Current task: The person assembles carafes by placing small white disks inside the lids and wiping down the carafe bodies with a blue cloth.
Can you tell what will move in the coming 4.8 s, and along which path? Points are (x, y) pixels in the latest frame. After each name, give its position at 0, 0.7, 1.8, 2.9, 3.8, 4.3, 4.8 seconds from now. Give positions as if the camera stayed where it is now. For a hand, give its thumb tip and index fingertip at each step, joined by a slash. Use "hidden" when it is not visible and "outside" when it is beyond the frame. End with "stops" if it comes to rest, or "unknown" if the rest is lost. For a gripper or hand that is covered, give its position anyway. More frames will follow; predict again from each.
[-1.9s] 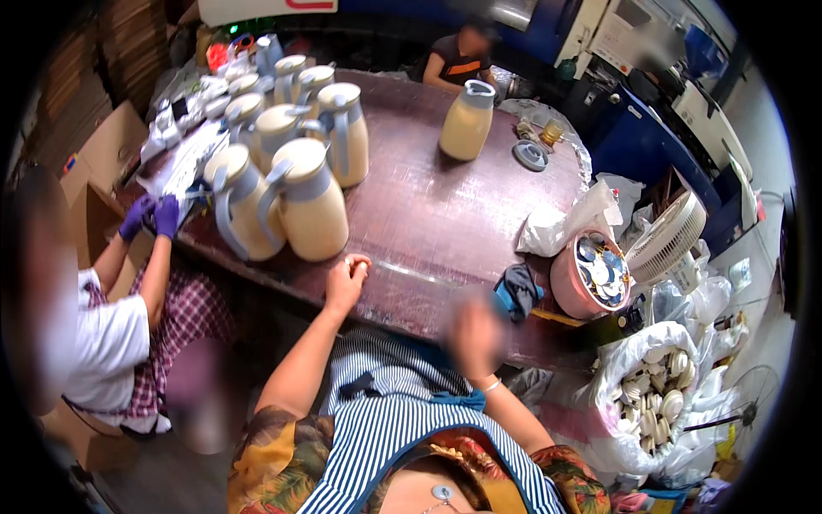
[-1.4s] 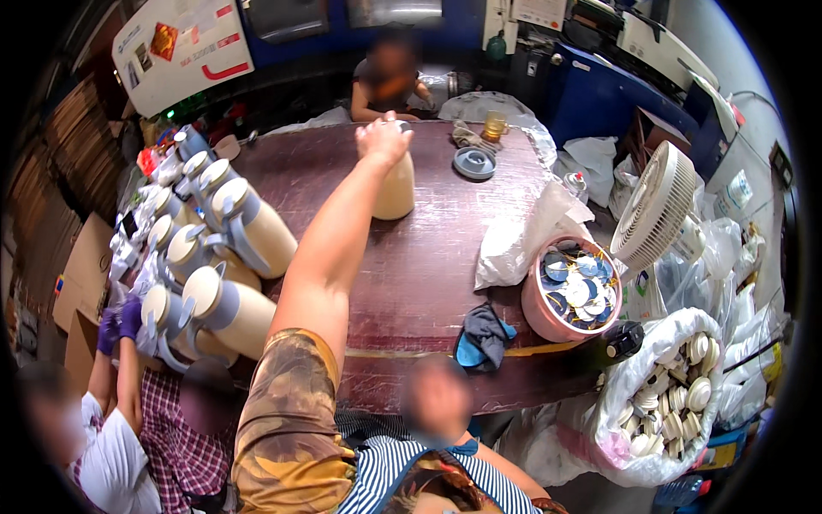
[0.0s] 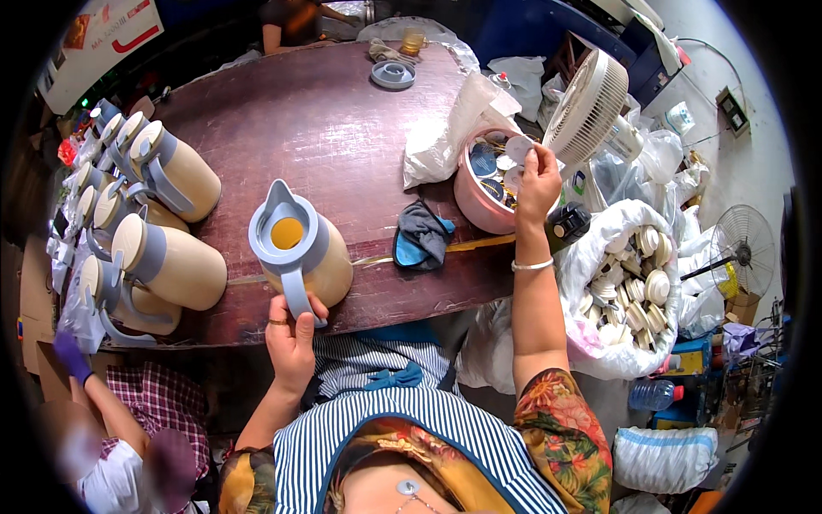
cream carafe with grey handle: (303, 254) (293, 263) (300, 281) (311, 280) (282, 305) (315, 294) (320, 309)
round tag with yellow loop: (519, 149) (373, 333) hidden hidden (276, 309) (333, 292) (337, 301)
cream carafe lid with grey lever: hidden hidden hidden hidden (336, 281) (380, 252) (398, 306)
left hand: (309, 314)/(309, 301) (327, 378)/(331, 375) (218, 272)/(240, 257) (288, 311)/(264, 288) (305, 343)/(281, 337) (365, 342)/(342, 325) (361, 343)/(344, 332)
right hand: (531, 150)/(528, 145) (384, 316)/(371, 315) (290, 328)/(299, 276) (615, 249)/(628, 234) (351, 358)/(310, 281) (339, 291)/(343, 236) (375, 346)/(353, 290)

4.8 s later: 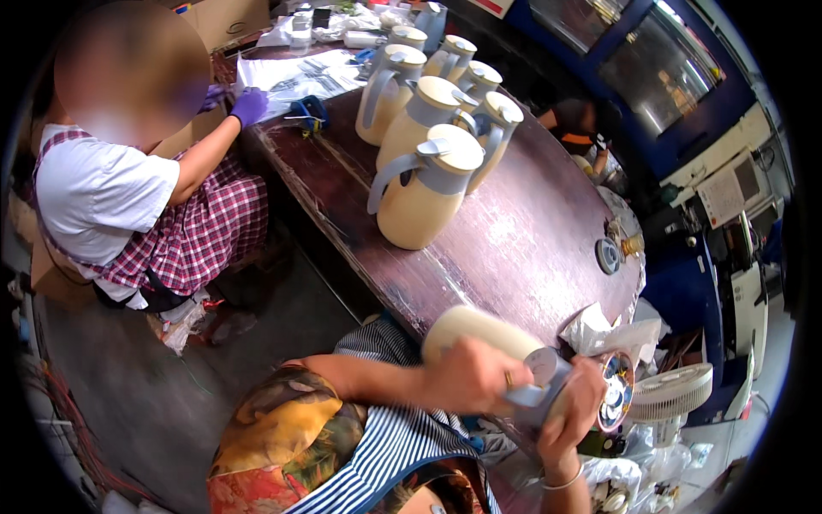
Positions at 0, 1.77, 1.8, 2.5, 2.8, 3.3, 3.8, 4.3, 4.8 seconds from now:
cream carafe with grey handle: (491, 350) (444, 243) (439, 239) (380, 154) (376, 142) (387, 142) stops
round tag with yellow loop: (541, 366) (439, 179) (433, 175) (362, 104) hidden hidden hidden hidden hidden
cream carafe lid with grey lever: (565, 401) (472, 200) (467, 196) (393, 104) (389, 92) (397, 92) stops
left hand: (519, 400)/(524, 385) (426, 218)/(406, 215) (421, 214)/(401, 211) (365, 135)/(344, 139) (359, 123)/(340, 117) (484, 193)/(491, 168) (458, 206)/(458, 186) (464, 220)/(463, 204) (464, 219)/(463, 205)
right hand: (547, 411)/(569, 373) (446, 329)/(466, 298) (446, 331)/(466, 301) (457, 340)/(473, 321) (458, 338)/(474, 322) (462, 337)/(473, 325) (463, 335)/(471, 327) (461, 340)/(465, 334) (460, 340)/(465, 334)

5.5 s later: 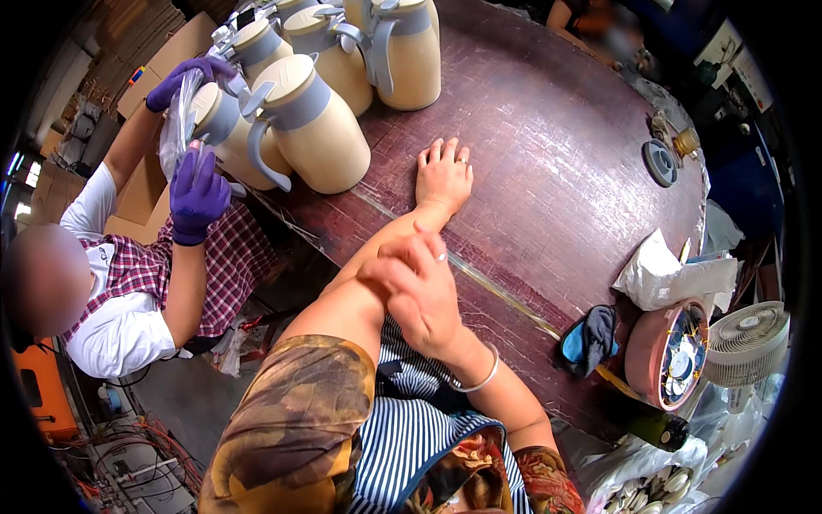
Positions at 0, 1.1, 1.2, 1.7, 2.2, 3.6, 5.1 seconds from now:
right hand: (378, 301)/(368, 269) (439, 264)/(384, 284) (439, 275)/(391, 289) (446, 283)/(400, 285) (480, 267)/(423, 283) (422, 276)/(405, 276) (385, 291)/(384, 287)

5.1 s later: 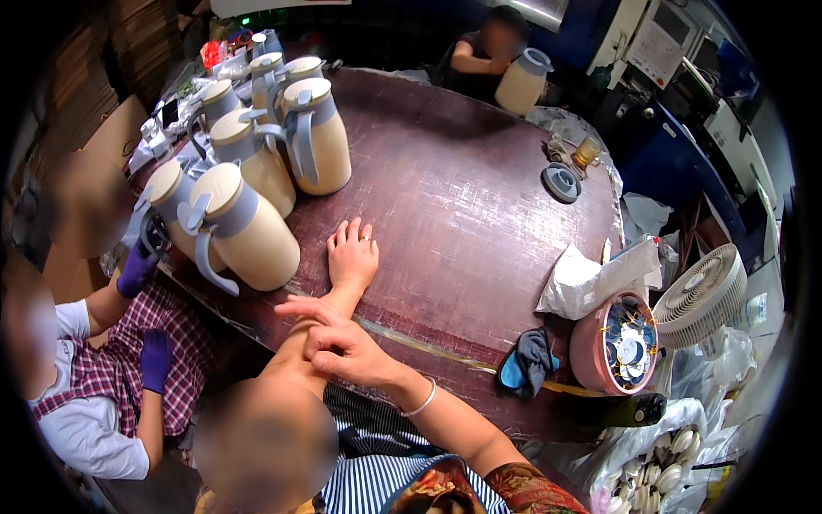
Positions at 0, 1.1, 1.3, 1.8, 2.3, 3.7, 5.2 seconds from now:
cream carafe with grey handle: (523, 82) (523, 82) (539, 212) (490, 338) (464, 336) (455, 317) (444, 314)
blue and grey cloth: (528, 362) (528, 362) (528, 362) (519, 356) (533, 398) (463, 325) (453, 336)
left hand: (372, 243)/(366, 226) (481, 225)/(458, 176) (529, 178)/(514, 158) (423, 353)/(407, 319) (542, 428)/(541, 403) (437, 336)/(416, 283) (447, 321)/(424, 281)
right hand: (310, 364)/(311, 361) (499, 324)/(498, 334) (507, 352)/(517, 346) (528, 355)/(533, 357) (554, 399)/(552, 393) (462, 345)/(473, 332) (465, 319)/(475, 304)

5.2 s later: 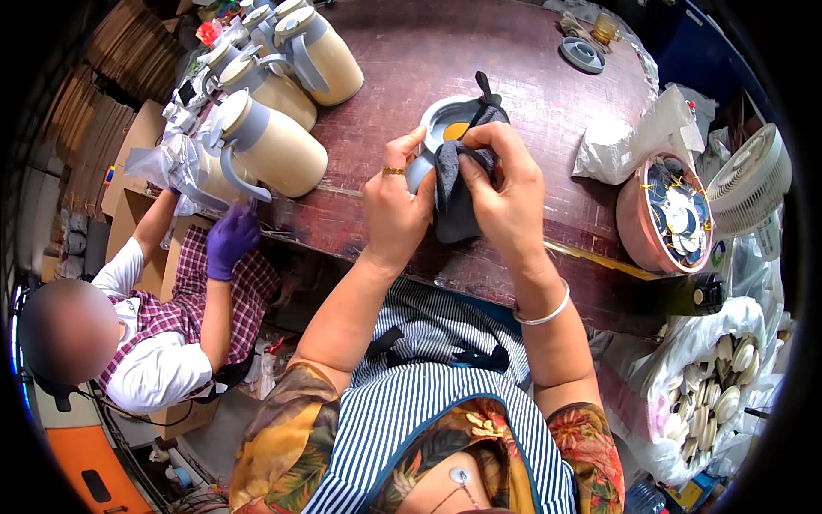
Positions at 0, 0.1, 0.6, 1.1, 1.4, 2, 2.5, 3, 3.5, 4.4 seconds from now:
cream carafe with grey handle: (447, 161) (446, 160) (452, 161) (453, 167) (436, 165) (429, 187) (430, 180) (423, 179) (323, 312) (337, 343)
blue and grey cloth: (459, 180) (460, 179) (478, 172) (506, 178) (477, 177) (443, 184) (440, 184) (442, 178) (521, 230) (347, 272)
left hand: (449, 166)/(418, 130) (446, 166)/(415, 132) (447, 165)/(416, 132) (432, 171)/(406, 137) (417, 194)/(400, 174) (399, 188)/(393, 164) (423, 190)/(403, 176) (447, 201)/(420, 186) (287, 274)/(289, 266) (300, 289)/(296, 292)
right hand: (466, 160)/(471, 142) (467, 155)/(469, 136) (497, 109)/(499, 94) (532, 155)/(535, 137) (480, 165)/(485, 129) (453, 188)/(449, 165) (449, 175)/(459, 158) (451, 162)/(453, 153) (587, 195)/(570, 158) (342, 276)/(344, 267)

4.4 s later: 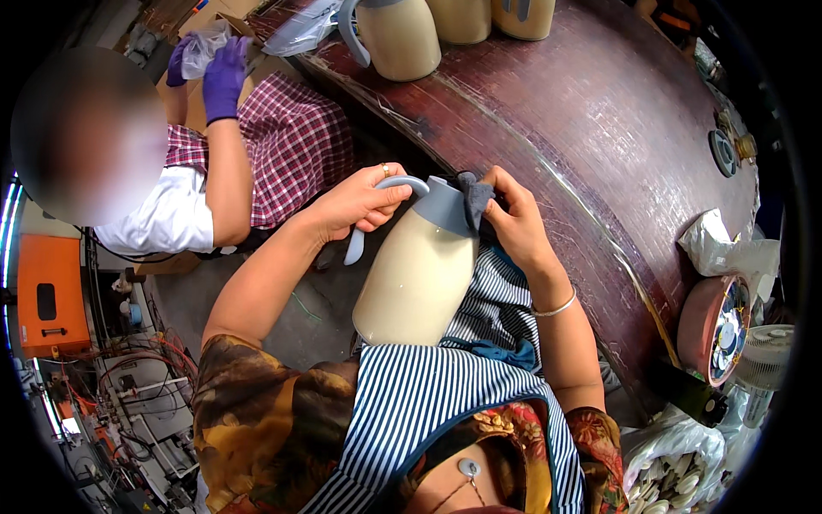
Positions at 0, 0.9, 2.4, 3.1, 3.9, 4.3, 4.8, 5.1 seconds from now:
cream carafe with grey handle: (419, 267) (425, 270) (431, 269) (433, 271) (436, 276) (441, 280) stops
blue and grey cloth: (477, 200) (486, 211) (498, 217) (516, 214) (520, 238) (527, 218) (529, 242) (531, 240)
left hand: (411, 189)/(403, 190) (424, 190)/(419, 191) (434, 192)/(427, 194) (427, 190)/(422, 190) (457, 207)/(449, 205) (498, 277)/(483, 243) (500, 286)/(484, 247) (504, 284)/(488, 248)
right hand: (468, 201)/(470, 193) (484, 209)/(484, 205) (494, 216)/(492, 213) (529, 181)/(516, 185) (519, 238)/(515, 231) (520, 228)/(520, 227) (521, 240)/(523, 225) (523, 239)/(525, 227)

